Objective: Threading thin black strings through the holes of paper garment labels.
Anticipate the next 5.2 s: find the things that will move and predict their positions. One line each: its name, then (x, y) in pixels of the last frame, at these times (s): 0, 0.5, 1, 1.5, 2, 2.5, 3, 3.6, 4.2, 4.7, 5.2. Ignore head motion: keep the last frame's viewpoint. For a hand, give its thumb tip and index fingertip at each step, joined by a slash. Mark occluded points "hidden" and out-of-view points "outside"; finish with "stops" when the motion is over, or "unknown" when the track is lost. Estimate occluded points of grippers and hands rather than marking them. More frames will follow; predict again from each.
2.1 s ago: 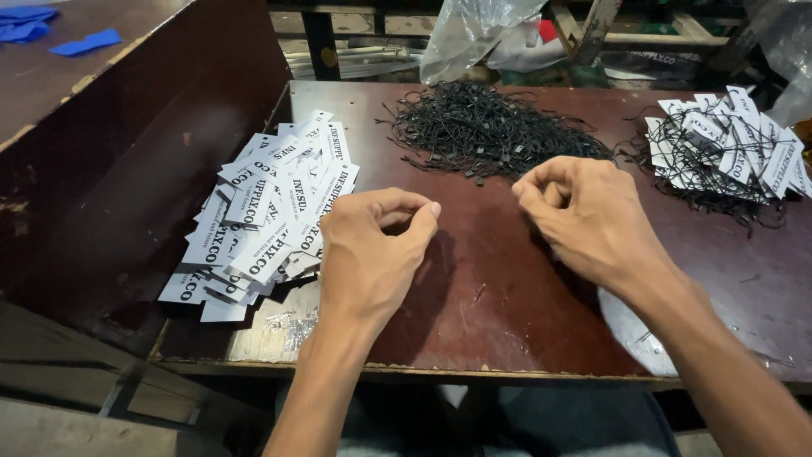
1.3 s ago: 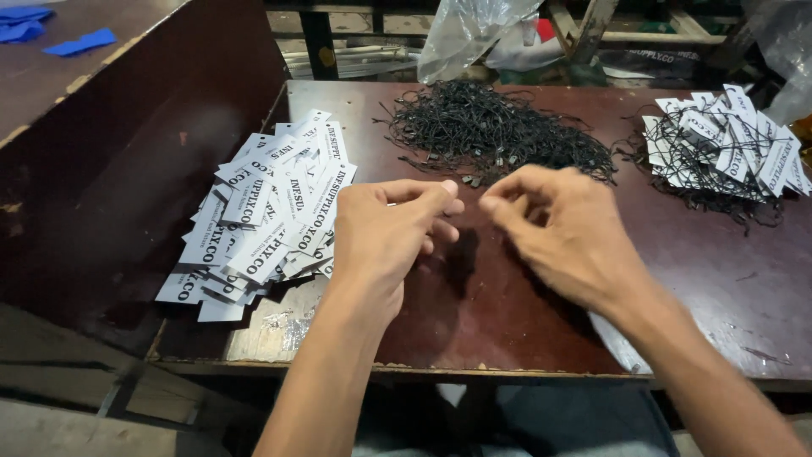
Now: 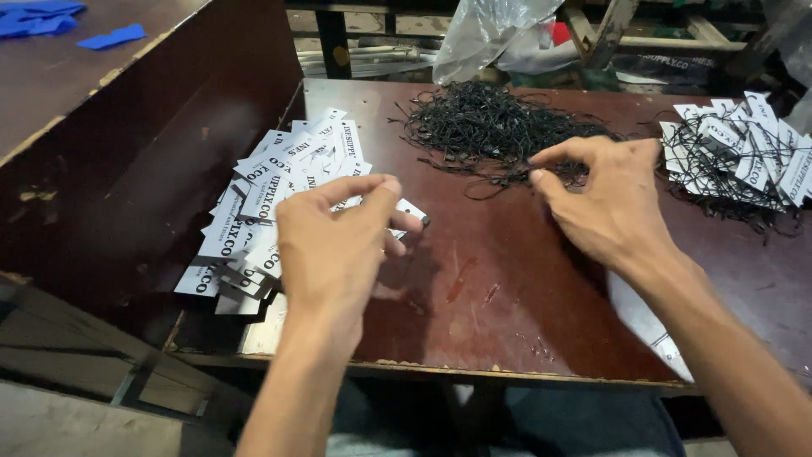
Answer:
white paper garment label: (403, 216) (403, 216) (403, 216) (402, 218) (406, 215) (399, 221) (400, 218) (416, 222) (429, 225) (457, 232) (472, 230)
thin black string with fastener: (480, 193) (504, 207) (511, 196) (498, 266) (499, 266) (501, 267) (489, 262) (481, 261) (490, 258) (487, 246) (448, 178)
left hand: (395, 183)/(401, 185) (500, 216)/(514, 233) (506, 214)/(504, 220) (403, 226)/(389, 191) (392, 229)/(386, 167) (409, 221)/(341, 115) (421, 205)/(414, 171) (432, 202)/(425, 175) (430, 190)/(435, 163) (434, 188)/(449, 168) (434, 185)/(446, 182)
right hand: (536, 175)/(530, 165) (485, 179)/(476, 199) (508, 164)/(499, 165) (490, 195)/(492, 195) (486, 206)/(484, 197) (485, 208)/(482, 203) (444, 187)/(437, 185) (456, 178)/(441, 187) (457, 184)/(443, 191) (449, 170)/(434, 188) (446, 169)/(431, 183)

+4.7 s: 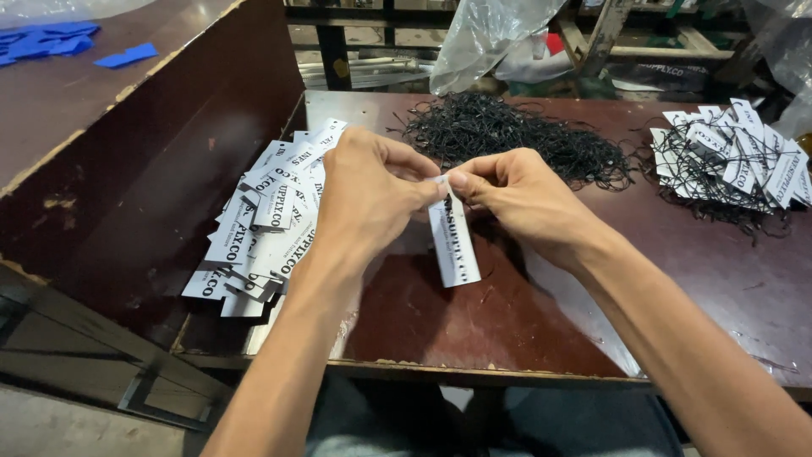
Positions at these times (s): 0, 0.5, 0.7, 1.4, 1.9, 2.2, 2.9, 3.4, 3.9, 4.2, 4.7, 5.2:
white paper garment label: (452, 234) (466, 231) (473, 231) (470, 215) (449, 196) (451, 193) (482, 185) (497, 175) (535, 149) (548, 132) (719, 124) (771, 163)
thin black string with fastener: (482, 248) (444, 183) (441, 182) (439, 179) (424, 208) (408, 175) (416, 163) (414, 157) (506, 167) (551, 204) (696, 176) (767, 179)
left hand: (430, 193)/(444, 174) (430, 190)/(442, 186) (432, 191)/(443, 190) (432, 186)/(432, 174) (405, 171)/(400, 164) (392, 170)/(389, 165) (349, 151)/(348, 157) (339, 156)/(339, 156) (461, 213)/(460, 207) (552, 253)/(552, 257) (505, 229)/(507, 227) (494, 224)/(501, 229)
right hand: (445, 175)/(431, 193) (441, 174)/(427, 188) (442, 183)/(432, 189) (444, 177)/(437, 181) (483, 213)/(477, 207) (490, 214)/(487, 207) (520, 200)/(519, 206) (536, 191)/(531, 192) (553, 173)/(553, 174) (557, 165)/(554, 164) (714, 158)/(722, 154) (781, 188)/(794, 190)

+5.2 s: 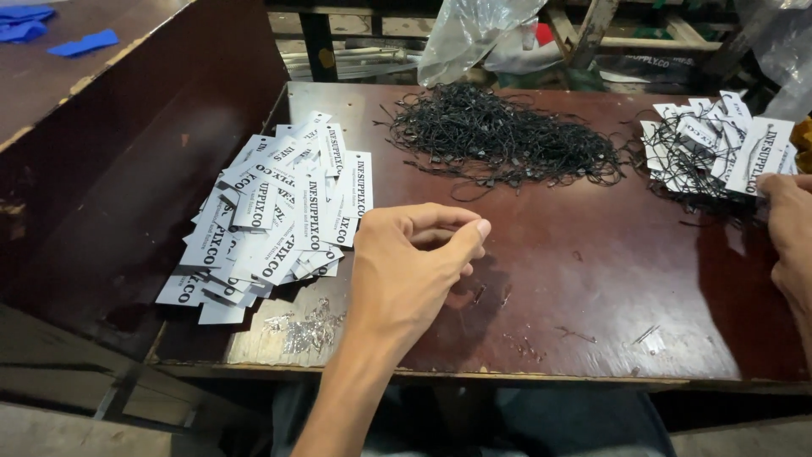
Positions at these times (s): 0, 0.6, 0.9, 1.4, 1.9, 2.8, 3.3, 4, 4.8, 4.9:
white paper garment label: (760, 156) (767, 181) stops
thin black string with fastener: hidden hidden hidden hidden (484, 148) (462, 186) (451, 203) (433, 192) (396, 202) (398, 200)
left hand: (484, 223)/(491, 228) (405, 215)/(417, 220) (389, 216)/(399, 215) (392, 221)/(405, 223) (392, 223)/(402, 222) (446, 184)/(462, 215) (443, 189)/(448, 197) (414, 201)/(420, 202) (356, 211)/(359, 211) (346, 206)/(349, 210)
right hand: (767, 180)/(780, 182) (661, 160)/(667, 158) (547, 165)/(550, 165) (484, 130)/(494, 121) (490, 135)/(485, 130) (477, 188)/(472, 186) (458, 225)/(460, 228) (483, 181)/(476, 161) (455, 189)/(450, 188) (459, 188)/(461, 189)

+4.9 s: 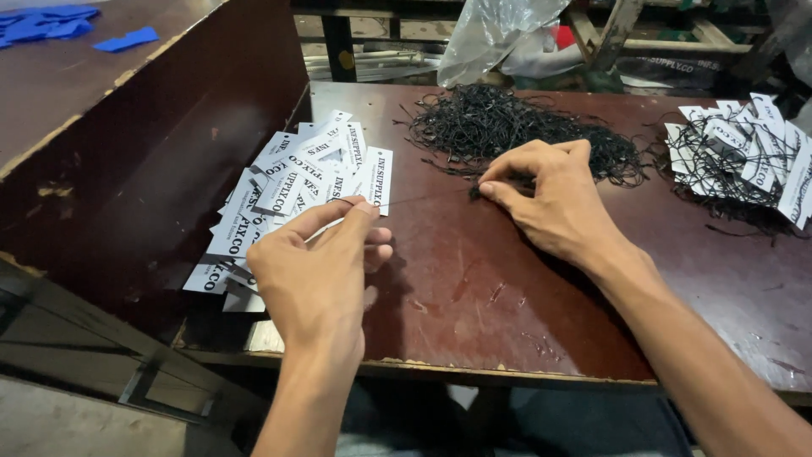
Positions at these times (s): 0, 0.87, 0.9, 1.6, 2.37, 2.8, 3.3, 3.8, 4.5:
thin black string with fastener: (421, 198) (410, 199) (411, 199) (448, 224) (449, 223) (462, 218) (467, 200) (462, 218) (481, 214)
left hand: (372, 202)/(375, 205) (348, 201)/(352, 202) (350, 201)/(353, 201) (427, 184)/(433, 193) (439, 233)/(438, 230) (450, 217)/(446, 227) (431, 212)/(428, 212) (444, 213)/(433, 176) (482, 230)/(467, 211)
right hand: (480, 188)/(483, 189) (489, 194)/(487, 199) (489, 191)/(490, 196) (510, 186)/(496, 184) (466, 208)/(463, 215) (472, 201)/(474, 208) (499, 172)/(494, 172) (465, 199)/(452, 234) (473, 184)/(469, 201)

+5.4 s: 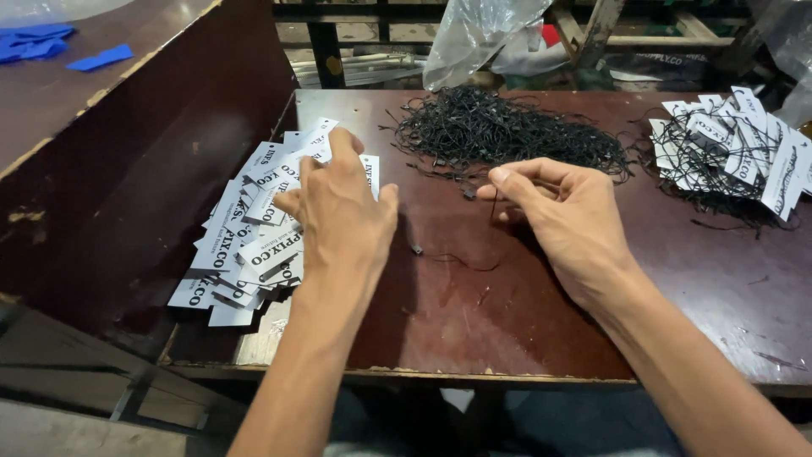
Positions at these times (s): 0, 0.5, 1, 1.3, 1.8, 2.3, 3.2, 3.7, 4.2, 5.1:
white paper garment label: (369, 173) (377, 171) (379, 161) (414, 170) (451, 224) (473, 195) (471, 204) (470, 206) (475, 230) (471, 215)
thin black string with fastener: (485, 260) (495, 265) (495, 268) (488, 269) (491, 266) (496, 262) (495, 260) (494, 261) (481, 191) (452, 185)
left hand: (390, 194)/(364, 158) (354, 199)/(364, 189) (353, 175)/(359, 188) (405, 178)/(410, 175) (453, 224)/(473, 203) (470, 219)/(493, 205) (475, 226)/(484, 199) (472, 228)/(484, 199) (480, 206)/(493, 213) (445, 175)/(450, 174)
right hand: (494, 173)/(487, 176) (491, 184)/(490, 186) (483, 188)/(478, 188) (469, 195)/(464, 197) (467, 199)/(465, 199) (475, 199)/(469, 202) (479, 199)/(467, 203) (482, 196)/(468, 198) (486, 185)/(472, 202) (472, 196)/(468, 197)

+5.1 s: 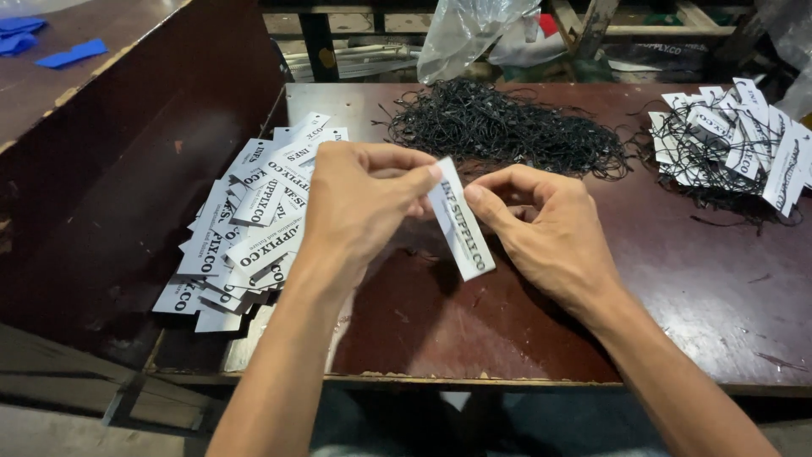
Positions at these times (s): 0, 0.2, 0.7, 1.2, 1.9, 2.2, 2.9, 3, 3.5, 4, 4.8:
white paper garment label: (461, 220) (435, 198) (426, 198) (425, 196) (432, 192) (436, 190) (436, 190) (437, 190) (441, 183) (473, 145) (737, 100)
thin black string with fastener: (444, 184) (413, 186) (395, 189) (386, 173) (389, 168) (390, 165) (392, 196) (395, 199) (418, 208) (476, 187) (732, 122)
left hand: (437, 174)/(442, 172) (402, 157)/(409, 159) (383, 166)/(385, 168) (355, 165)/(355, 168) (336, 169)/(329, 174) (317, 155)/(315, 152) (344, 165)/(337, 170) (352, 170)/(347, 173) (415, 204)/(416, 199) (487, 212)/(477, 202) (503, 230)/(504, 218)
right hand: (464, 195)/(461, 196) (460, 207)/(456, 209) (460, 215)/(457, 212) (462, 212)/(457, 211) (465, 207)/(461, 204) (467, 206)/(463, 202) (468, 206)/(464, 202) (469, 206)/(465, 201) (471, 204)/(467, 199) (491, 179)/(493, 182) (740, 133)/(764, 140)

